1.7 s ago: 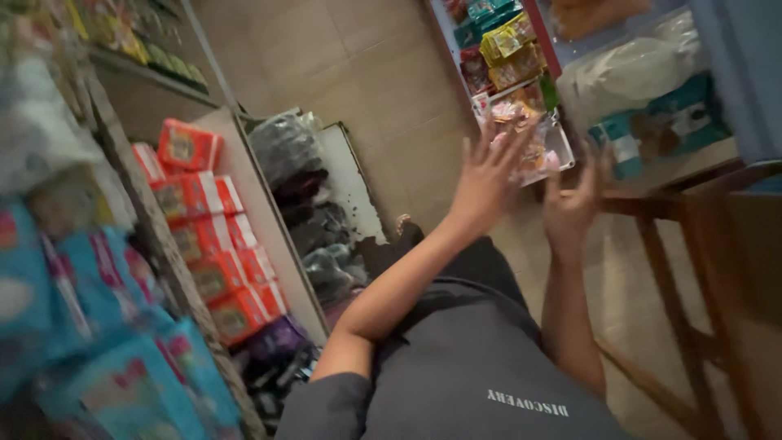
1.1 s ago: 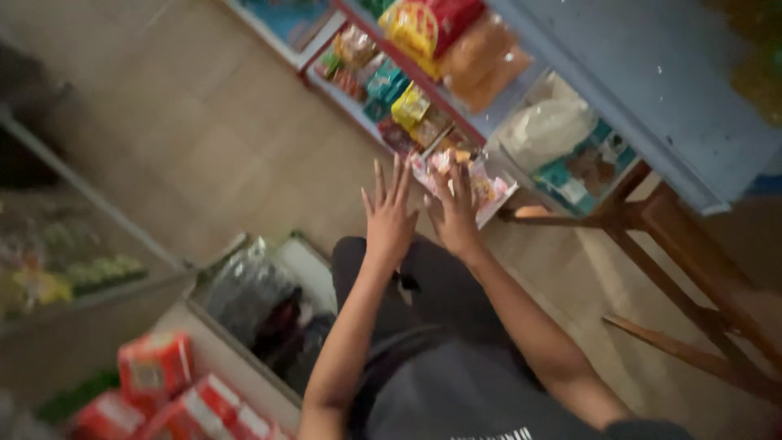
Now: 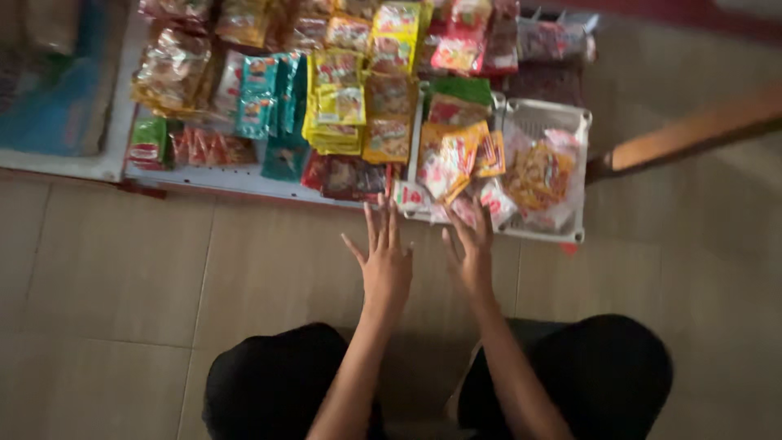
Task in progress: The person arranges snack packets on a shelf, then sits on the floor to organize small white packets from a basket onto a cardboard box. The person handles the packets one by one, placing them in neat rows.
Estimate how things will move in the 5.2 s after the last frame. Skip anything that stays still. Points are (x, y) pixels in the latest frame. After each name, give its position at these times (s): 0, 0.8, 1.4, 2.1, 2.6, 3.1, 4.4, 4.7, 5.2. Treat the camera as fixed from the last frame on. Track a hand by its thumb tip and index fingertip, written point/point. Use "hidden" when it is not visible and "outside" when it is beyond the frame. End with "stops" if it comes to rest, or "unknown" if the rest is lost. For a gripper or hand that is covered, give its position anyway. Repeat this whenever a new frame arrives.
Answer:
brown cardboard box: hidden hidden hidden outside outside hidden (471, 268) (432, 298) (410, 259)
left hand: (416, 249)/(395, 206) (413, 231)/(402, 187) (419, 233)/(414, 185) outside outside outside (353, 224)/(359, 184) (347, 219)/(353, 206) (360, 237)/(333, 201)
right hand: (446, 234)/(451, 211) (441, 220)/(454, 192) (439, 222)/(459, 193) outside outside outside (426, 361)/(477, 308) (383, 404)/(430, 345) (383, 321)/(404, 285)

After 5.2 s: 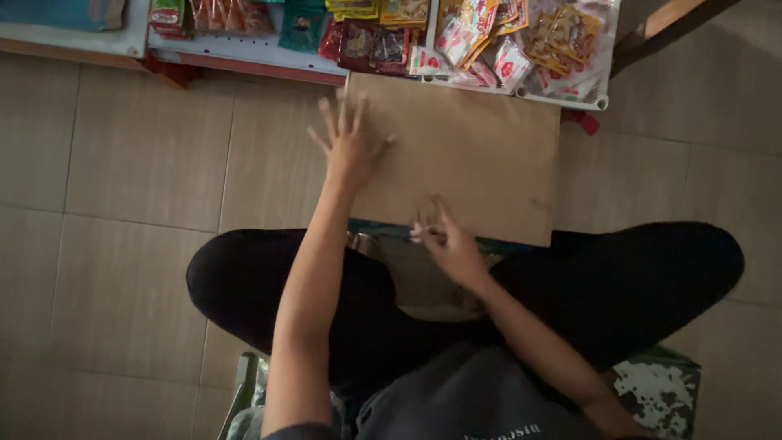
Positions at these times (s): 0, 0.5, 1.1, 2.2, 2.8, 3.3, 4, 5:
brown cardboard box: (450, 159) (445, 162) (450, 172) stops
white plastic basket of packets: (568, 49) (568, 49) (568, 49) (568, 49) (568, 49) (568, 49) (569, 25) (465, 77)
bunch of orange sachets: (561, 39) (561, 39) (561, 39) (561, 39) (565, 3) (477, 14) stops
left hand: (391, 142)/(361, 99) (390, 137)/(356, 105) (439, 142)/(418, 105) (438, 139)/(421, 107) (436, 137)/(419, 105) (438, 135)/(421, 103) (437, 136)/(421, 106) (388, 104)/(389, 89)
right hand: (418, 227)/(440, 192) (493, 134)/(538, 114) (495, 138)/(527, 119) (583, 77)/(620, 55) (568, 33)/outside (581, 37)/(591, 12) (598, 62)/(610, 61) (525, 115)/(531, 112)

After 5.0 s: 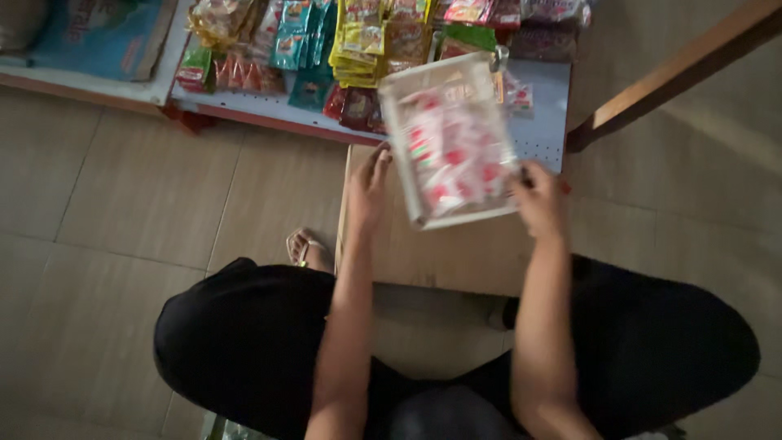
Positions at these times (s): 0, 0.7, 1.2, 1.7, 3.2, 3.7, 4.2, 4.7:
white plastic basket of packets: (452, 141) (419, 201) (423, 198) (417, 190) (411, 214) stops
small white packet with red logo: (519, 97) (519, 97) (521, 101) (525, 101) (395, 149) (410, 191) (352, 184) (367, 186)
left hand: (383, 158)/(385, 146) (385, 189)/(371, 163) (390, 186)/(385, 155) (379, 181)/(375, 152) (380, 170)/(377, 152) (395, 200)/(390, 185) (353, 200)/(355, 197) (365, 200)/(365, 195)
right hand: (505, 176)/(510, 173) (505, 154)/(515, 154) (515, 138)/(524, 108) (523, 101)/(531, 102) (431, 145)/(429, 133) (433, 193)/(434, 188) (459, 210)/(457, 189) (411, 177)/(401, 153)

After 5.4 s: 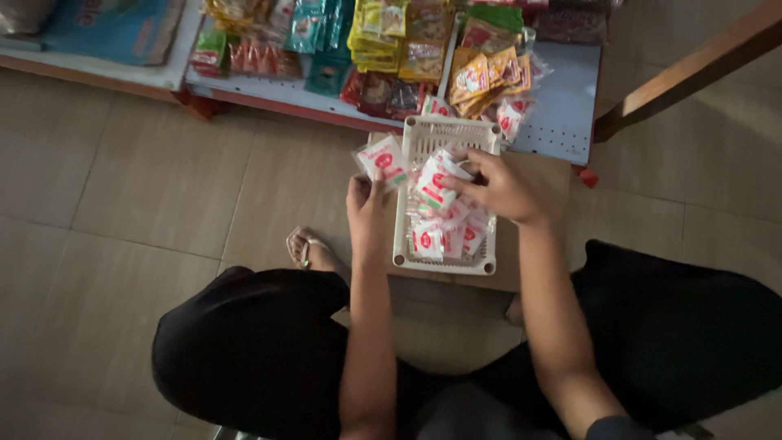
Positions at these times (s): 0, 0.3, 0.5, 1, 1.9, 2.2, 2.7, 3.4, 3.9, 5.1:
small white packet with red logo: (384, 161) (414, 160) (411, 161) (380, 163) (383, 164) (387, 164) (385, 161) (356, 157) (386, 165) (380, 156)
small white packet with red logo: (437, 182) (441, 167) (439, 172) (450, 123) (438, 124) (445, 138) (441, 126) (373, 151) (401, 161) hidden
small white packet with red logo: hidden hidden hidden (423, 182) (423, 182) (423, 182) (423, 182) (423, 182) (435, 184) (401, 155)
left hand: (380, 171)/(381, 184) (398, 171)/(409, 174) (417, 180)/(409, 172) (373, 173)/(371, 179) (372, 173)/(376, 176) (374, 172)/(380, 175) (375, 172)/(379, 173) (364, 168)/(361, 166) (392, 177)/(390, 176) (391, 173)/(387, 169)
right hand: (451, 187)/(449, 166) (447, 170)/(449, 155) (453, 166)/(451, 166) (457, 119)/(456, 113) (446, 122)/(452, 115) (453, 143)/(467, 125) (456, 123)/(461, 116) (438, 168)/(455, 139) (451, 194)/(448, 163) (453, 173)/(455, 149)

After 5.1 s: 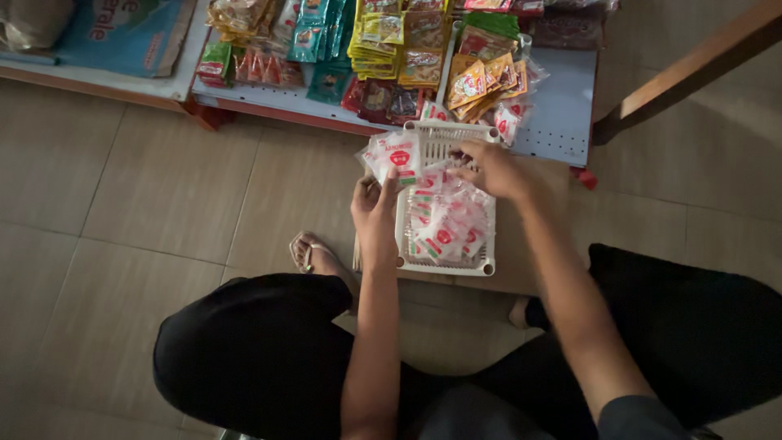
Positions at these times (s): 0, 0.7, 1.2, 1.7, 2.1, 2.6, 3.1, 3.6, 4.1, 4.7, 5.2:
small white packet with red logo: (379, 160) (362, 163) (382, 165) (384, 166) (384, 163) (390, 164) (396, 166) (404, 166) (439, 137) (434, 131) (433, 133)
small white packet with red logo: (398, 158) (382, 159) hidden hidden hidden hidden hidden hidden hidden hidden hidden
small white packet with red logo: hidden (459, 153) (411, 158) (457, 118) (435, 139) (438, 127) (437, 125) (437, 127) hidden hidden hidden
left hand: (389, 176)/(386, 173) (373, 177)/(371, 173) (397, 176)/(392, 173) (378, 179)/(381, 184) (377, 179)/(378, 182) (381, 180)/(382, 183) (384, 180)/(386, 182) (392, 179)/(392, 179) (404, 179)/(409, 169) (397, 181)/(405, 171) (385, 177)/(390, 165)
right hand: (452, 176)/(454, 153) (467, 145)/(476, 137) (431, 171)/(431, 165) (465, 138)/(467, 123) (438, 149)/(445, 139) (439, 144)/(447, 136) (448, 139)/(459, 131) (458, 136)/(458, 134) (451, 147)/(449, 138) (438, 147)/(455, 139) (427, 201)/(429, 181)

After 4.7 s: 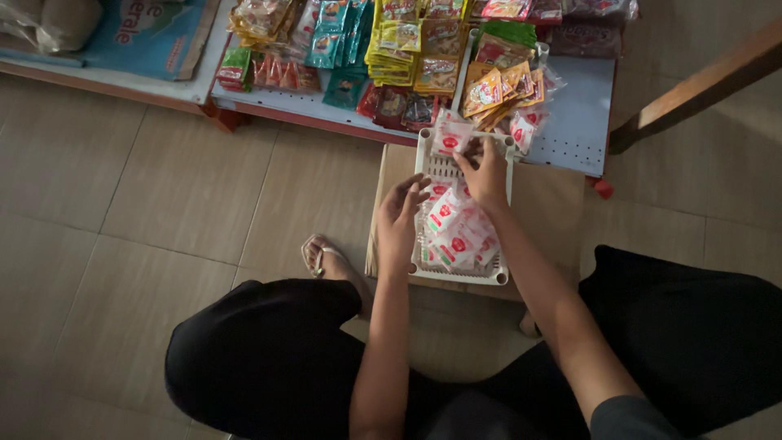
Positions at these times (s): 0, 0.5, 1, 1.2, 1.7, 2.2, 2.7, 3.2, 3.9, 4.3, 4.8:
small white packet with red logo: (445, 211) (443, 214) (454, 206) (414, 176) (419, 176) (423, 180) (443, 188) (429, 168) (378, 170) (391, 172) (435, 176)
small white packet with red logo: hidden hidden hidden hidden (467, 219) (461, 200) (470, 198) (461, 166) (449, 145) (447, 147) (452, 140)
left hand: (413, 188)/(421, 178) (401, 184)/(406, 172) (435, 205)/(430, 198) (396, 188)/(394, 185) (412, 192)/(413, 183) (420, 196)/(422, 189) (436, 199)/(440, 188) (429, 181)/(430, 179) (374, 183)/(375, 177) (386, 184)/(389, 179) (418, 185)/(418, 175)
right hand: (454, 154)/(471, 146) (442, 209)/(445, 188) (469, 201)/(471, 165) (469, 224)/(476, 206) (475, 207)/(469, 209) (471, 213)/(467, 198) (486, 181)/(489, 175) (476, 185)/(473, 174) (453, 160)/(466, 159) (458, 160)/(468, 160) (443, 187)/(441, 173)

